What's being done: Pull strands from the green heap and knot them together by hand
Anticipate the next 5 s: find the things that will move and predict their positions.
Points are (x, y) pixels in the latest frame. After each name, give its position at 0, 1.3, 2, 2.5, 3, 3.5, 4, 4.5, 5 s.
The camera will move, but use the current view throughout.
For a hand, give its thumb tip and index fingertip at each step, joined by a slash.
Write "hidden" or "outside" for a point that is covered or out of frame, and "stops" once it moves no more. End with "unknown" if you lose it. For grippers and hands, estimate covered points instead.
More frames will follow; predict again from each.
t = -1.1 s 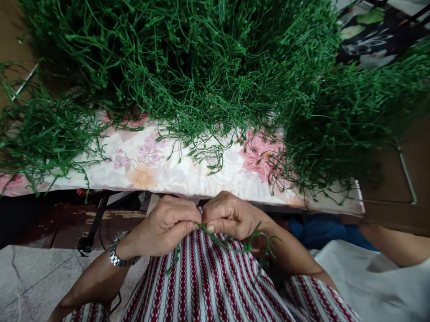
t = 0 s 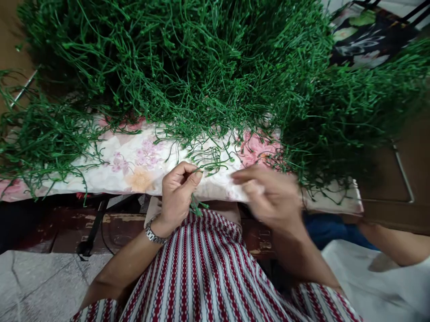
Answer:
green plastic branched stem: (198, 177) (202, 194) (200, 194) (200, 191) (197, 188) (195, 189) (196, 188) (189, 188) (177, 169)
left hand: (202, 172)/(198, 177) (203, 186)/(201, 183) (201, 192)/(200, 189) (201, 189)/(199, 190) (197, 186)/(193, 188) (197, 187)/(192, 188) (197, 192)/(197, 186) (188, 186)/(189, 192) (176, 174)/(176, 179)
right hand: (247, 181)/(240, 182) (205, 192)/(205, 194) (202, 194)/(203, 191) (201, 193)/(201, 190) (195, 195)/(196, 202) (199, 199)/(198, 205) (196, 198)/(204, 205) (190, 193)/(199, 203) (203, 182)/(203, 189)

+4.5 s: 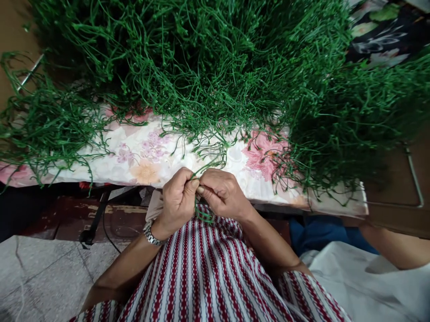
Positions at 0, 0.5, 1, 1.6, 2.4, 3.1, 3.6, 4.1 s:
green plastic branched stem: (197, 182) (185, 162) (191, 168) (190, 166) (179, 160) (110, 114) hidden hidden
left hand: (195, 180)/(196, 185) (184, 167)/(184, 173) (195, 169)/(191, 176) (195, 172)/(193, 174) (187, 172)/(181, 181) (117, 162)/(113, 165) unknown
right hand: (198, 187)/(205, 197) (211, 176)/(210, 183) (191, 201)/(195, 194) (198, 189)/(193, 181) (195, 198)/(200, 204) (263, 174)/(255, 177) (372, 146)/(380, 139) (386, 155)/(377, 146)

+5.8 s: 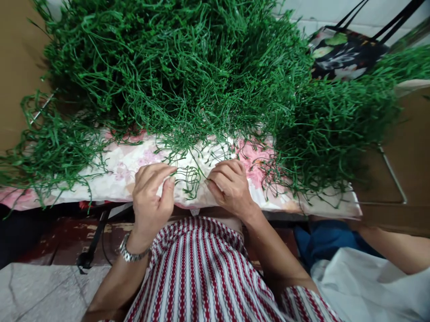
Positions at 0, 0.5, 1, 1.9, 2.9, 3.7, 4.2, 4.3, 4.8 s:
bunch of thin green strands: (189, 179) (204, 165) (184, 181) (198, 194) (196, 200) (202, 195) (198, 194) stops
left hand: (176, 182)/(183, 171) (187, 182)/(183, 187) (168, 175)/(163, 176) (181, 184)/(187, 184) (196, 186)/(200, 187) (200, 188)/(204, 189) (194, 183)/(199, 185) (193, 181)/(197, 184) (191, 187)/(201, 182)
right hand: (209, 180)/(208, 180) (191, 197)/(184, 197) (202, 197)/(197, 190) (217, 169)/(212, 167) (206, 179)/(204, 184) (207, 174)/(208, 176) (207, 181)/(203, 181) (210, 178)/(207, 178) (198, 184)/(199, 180)

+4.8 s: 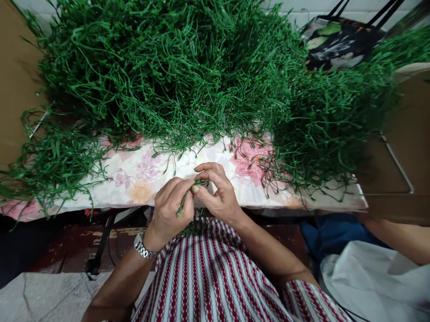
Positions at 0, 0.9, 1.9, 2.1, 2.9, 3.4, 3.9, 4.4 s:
bunch of thin green strands: (193, 195) (198, 196) (198, 203) (198, 206) (199, 192) (200, 191) (201, 200) (202, 198)
left hand: (188, 190)/(197, 184) (189, 190)/(195, 192) (195, 195)/(198, 201) (194, 198)/(197, 206) (197, 184)/(200, 188) (198, 183)/(201, 181) (200, 192)/(201, 196) (200, 189)/(203, 193)
right hand: (194, 186)/(196, 182) (205, 189)/(202, 189) (203, 194)/(200, 193) (205, 200)/(204, 200) (213, 181)/(209, 184) (204, 184)/(204, 185) (203, 198)/(205, 195) (209, 194)/(208, 192)

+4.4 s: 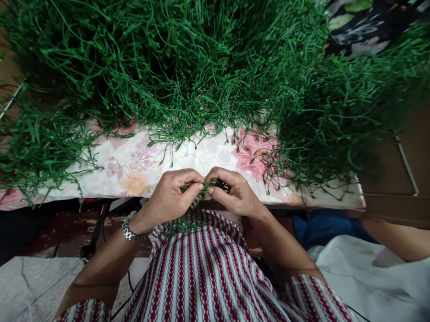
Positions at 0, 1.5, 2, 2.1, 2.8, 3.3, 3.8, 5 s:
bunch of thin green strands: (202, 194) (204, 216) (201, 194) (201, 194) (195, 192) (195, 189) (195, 188) (192, 184)
left hand: (199, 184)/(202, 189) (202, 195)/(199, 202) (204, 176)/(205, 180) (204, 174)/(204, 179) (206, 180)/(205, 183) (204, 165)/(203, 167) (201, 157)/(197, 158) (202, 154)/(197, 156)
right hand: (209, 189)/(208, 188) (224, 210)/(223, 211) (206, 180)/(206, 180) (206, 180)/(207, 181) (218, 175)/(216, 180) (200, 174)/(202, 177) (204, 170)/(203, 174) (203, 164)/(201, 164)

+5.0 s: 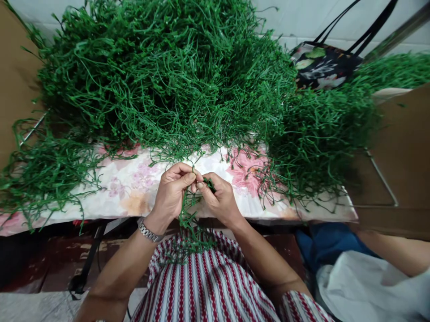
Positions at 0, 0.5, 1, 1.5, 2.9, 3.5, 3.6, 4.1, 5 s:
bunch of thin green strands: (190, 202) (199, 208) (195, 207) (193, 206) (193, 201) (198, 226) (198, 226) (183, 223) (201, 243)
left hand: (198, 175)/(195, 176) (195, 175)/(189, 177) (187, 177)/(184, 178) (191, 174)/(190, 173) (190, 196)/(191, 200) (193, 219)/(191, 227) (194, 220)/(190, 229) (185, 213)/(184, 221) (194, 233)/(196, 247)
right hand: (200, 183)/(198, 183) (230, 194)/(226, 196) (362, 151)/(387, 132) (202, 202)/(198, 178) (199, 194)/(197, 198) (204, 219)/(212, 224) (204, 220)/(213, 226) (215, 207)/(217, 214) (205, 241)/(209, 245)

